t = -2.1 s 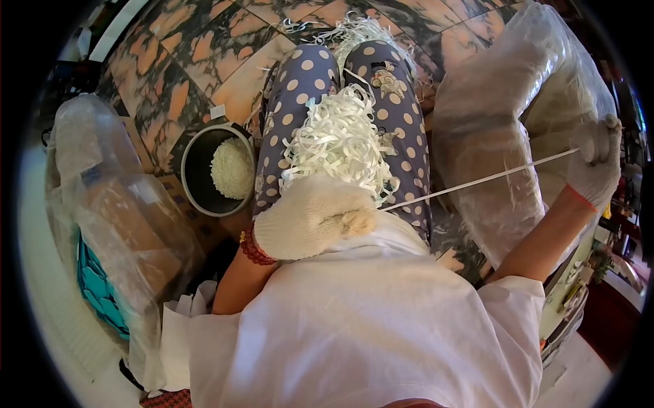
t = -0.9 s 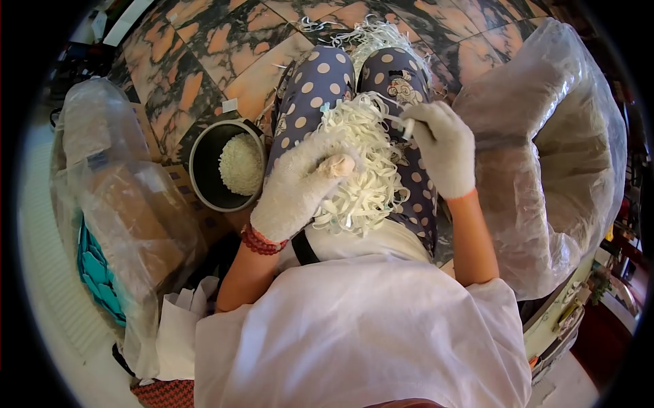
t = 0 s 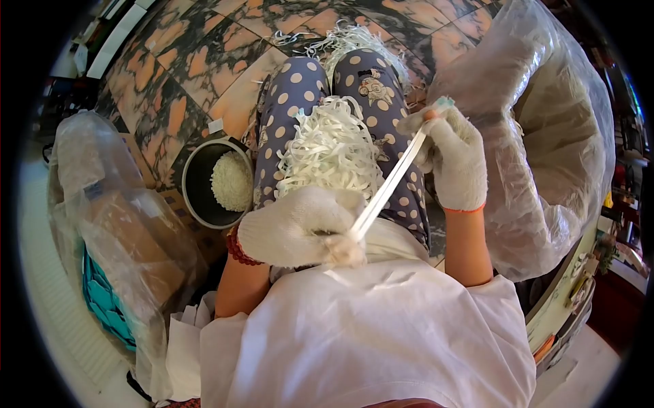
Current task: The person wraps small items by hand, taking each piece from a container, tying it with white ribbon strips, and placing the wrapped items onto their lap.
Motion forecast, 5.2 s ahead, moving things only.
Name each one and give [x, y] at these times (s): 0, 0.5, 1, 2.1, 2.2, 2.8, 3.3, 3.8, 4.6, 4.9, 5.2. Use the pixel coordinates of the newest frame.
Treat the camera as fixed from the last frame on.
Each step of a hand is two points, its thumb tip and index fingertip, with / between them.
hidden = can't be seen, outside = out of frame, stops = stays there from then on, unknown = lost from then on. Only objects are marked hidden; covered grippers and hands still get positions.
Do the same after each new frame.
white ribbon strip: [391, 182] [362, 184] [398, 202] hidden hidden hidden hidden hidden hidden hidden hidden
white ribbon strip: hidden hidden hidden hidden hidden [384, 125] [450, 141] [368, 175] hidden hidden hidden
white ribbon strip: hidden hidden hidden hidden hidden hidden hidden hidden [342, 100] [355, 113] [400, 140]
left hand: [349, 245]/[348, 254] [346, 192]/[352, 191] [365, 223]/[354, 233] [219, 165]/[224, 165] [228, 169]/[223, 165] [334, 132]/[332, 97] [360, 183]/[355, 206] [352, 178]/[355, 190] [326, 172]/[331, 155] [357, 147]/[349, 110] [365, 164]/[356, 173]
right hand: [434, 112]/[419, 123] [374, 202]/[372, 190] [480, 115]/[480, 159] [462, 112]/[462, 100] [395, 124]/[394, 106] [383, 138]/[382, 130] [511, 110]/[510, 89] [370, 184]/[368, 174] [350, 101]/[348, 89] [366, 117]/[357, 105] [467, 87]/[447, 92]

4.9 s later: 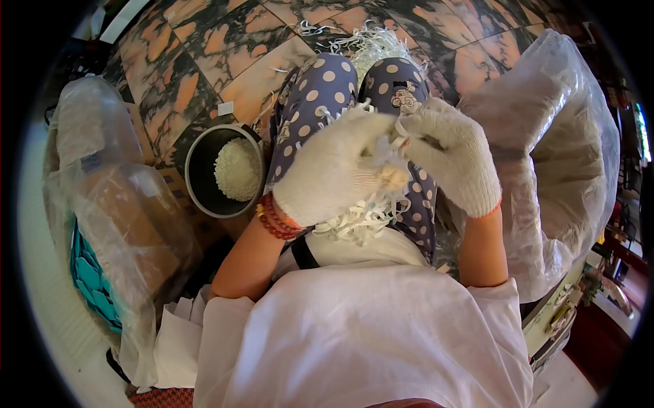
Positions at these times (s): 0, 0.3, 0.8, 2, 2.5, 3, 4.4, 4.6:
white ribbon strip: [400, 133] [444, 172] [513, 189] hidden hidden hidden hidden hidden
white ribbon strip: hidden hidden hidden hidden [421, 150] [437, 207] hidden hidden
white ribbon strip: hidden hidden hidden hidden hidden hidden [445, 202] [474, 196]
left hand: [396, 167]/[393, 128] [401, 187]/[388, 192] [370, 209]/[372, 210] [382, 165]/[383, 191] [409, 195]/[403, 178] [407, 227]/[401, 230] [426, 209]/[432, 191] [414, 214]/[411, 216]
right hand: [410, 139]/[403, 125] [518, 138]/[500, 139] [629, 185]/[625, 195] [525, 163]/[529, 151] [432, 172]/[430, 169] [488, 168]/[479, 166] [451, 209]/[452, 208] [526, 195]/[510, 194]

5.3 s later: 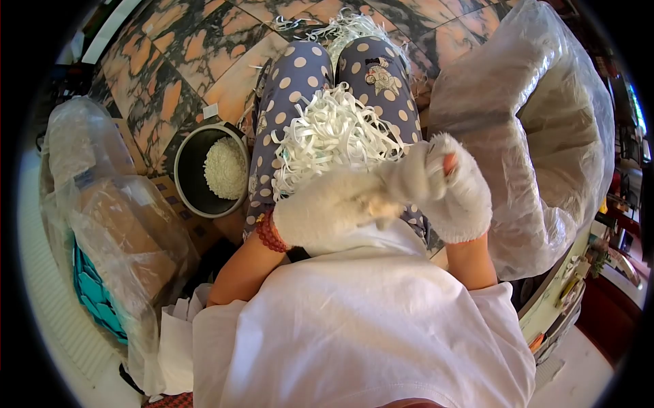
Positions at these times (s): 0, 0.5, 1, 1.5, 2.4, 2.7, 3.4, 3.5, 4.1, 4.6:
white ribbon strip: hidden [412, 146] [417, 171] [445, 182] [487, 194] [625, 163] hidden hidden hidden hidden
left hand: [384, 203]/[380, 219] [369, 200]/[385, 201] [386, 188]/[395, 149] [426, 193]/[408, 208] [335, 231]/[333, 234] [327, 219]/[324, 225] [222, 157]/[216, 152] [224, 158]/[216, 153] [385, 317]/[404, 273] [435, 185]/[414, 70]
right hand: [458, 152]/[443, 173] [432, 136]/[438, 122] [421, 185]/[423, 178] [469, 188]/[454, 180] [586, 152]/[590, 136] [630, 179]/[629, 173] [474, 137]/[474, 126] [417, 147]/[423, 127] [396, 157]/[395, 150] [410, 180]/[406, 172]

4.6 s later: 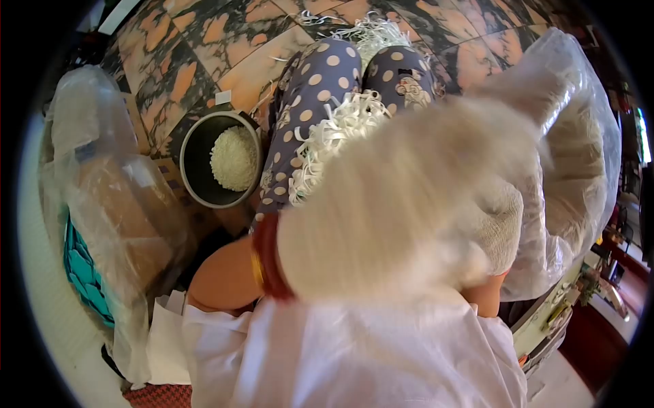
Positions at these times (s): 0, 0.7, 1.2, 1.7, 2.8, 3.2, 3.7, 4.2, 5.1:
white ribbon strip: hidden [473, 177] [413, 203] hidden hidden hidden hidden hidden hidden
white ribbon strip: hidden hidden hidden hidden [449, 218] [446, 200] [499, 212] hidden hidden
white ribbon strip: hidden hidden hidden hidden hidden hidden hidden [429, 157] [483, 191]
left hand: [495, 222]/[494, 109] [409, 209]/[409, 227] [391, 210]/[398, 213] [361, 229]/[363, 238] [407, 214]/[399, 219] [406, 226]/[398, 229] [404, 213]/[406, 210] [289, 132]/[308, 127] [414, 207]/[421, 215]
right hand: [442, 201]/[440, 193] [532, 161]/[513, 154] [429, 217]/[418, 204] [562, 169]/[556, 168] [473, 215]/[467, 201] [492, 203]/[472, 205] [622, 233]/[608, 247] [421, 173]/[417, 161] [474, 194]/[476, 165]

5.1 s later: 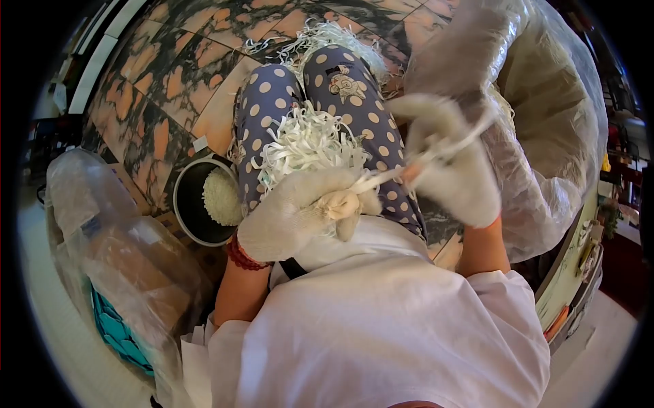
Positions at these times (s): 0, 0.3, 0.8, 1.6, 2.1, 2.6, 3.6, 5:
white ribbon strip: [419, 161] [390, 152] [434, 171] hidden hidden hidden hidden hidden
white ribbon strip: hidden hidden hidden [421, 185] [529, 103] hidden hidden hidden
left hand: [348, 201]/[363, 205] [358, 194]/[361, 201] [345, 248]/[334, 256] [327, 173]/[355, 190] [316, 188]/[336, 203] [196, 178]/[203, 170] [373, 182]/[386, 155] [308, 188]/[317, 187]
right hand: [409, 168]/[402, 138] [406, 148]/[376, 153] [537, 66]/[532, 66] unknown

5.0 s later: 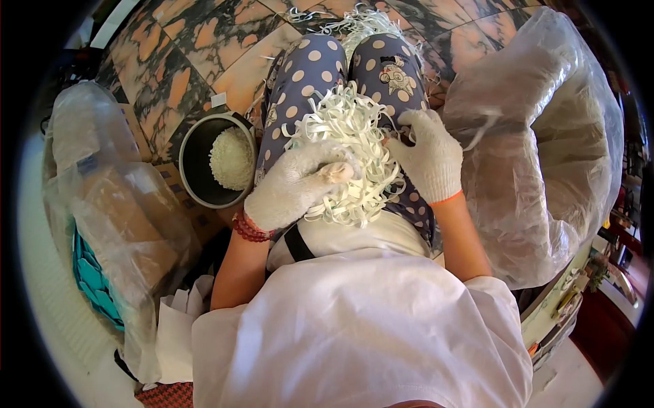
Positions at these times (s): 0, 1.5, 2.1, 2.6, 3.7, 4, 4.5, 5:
white ribbon strip: hidden [437, 185] [498, 190] [581, 177] hidden hidden hidden hidden
white ribbon strip: hidden hidden hidden hidden [390, 158] [430, 136] [504, 192] [568, 190]
left hand: [347, 170]/[355, 172] [395, 210]/[383, 219] [353, 239]/[342, 246] [337, 183]/[338, 209] [382, 181]/[392, 176] [389, 211]/[381, 218] [386, 235]/[376, 238] [322, 173]/[321, 208]
right hand: [391, 140]/[404, 125] [507, 138]/[489, 148] [605, 139]/[602, 138] [625, 160]/[624, 155] [397, 179]/[396, 168] [448, 144]/[438, 146] [601, 140]/[595, 138] [600, 162]/[597, 155]

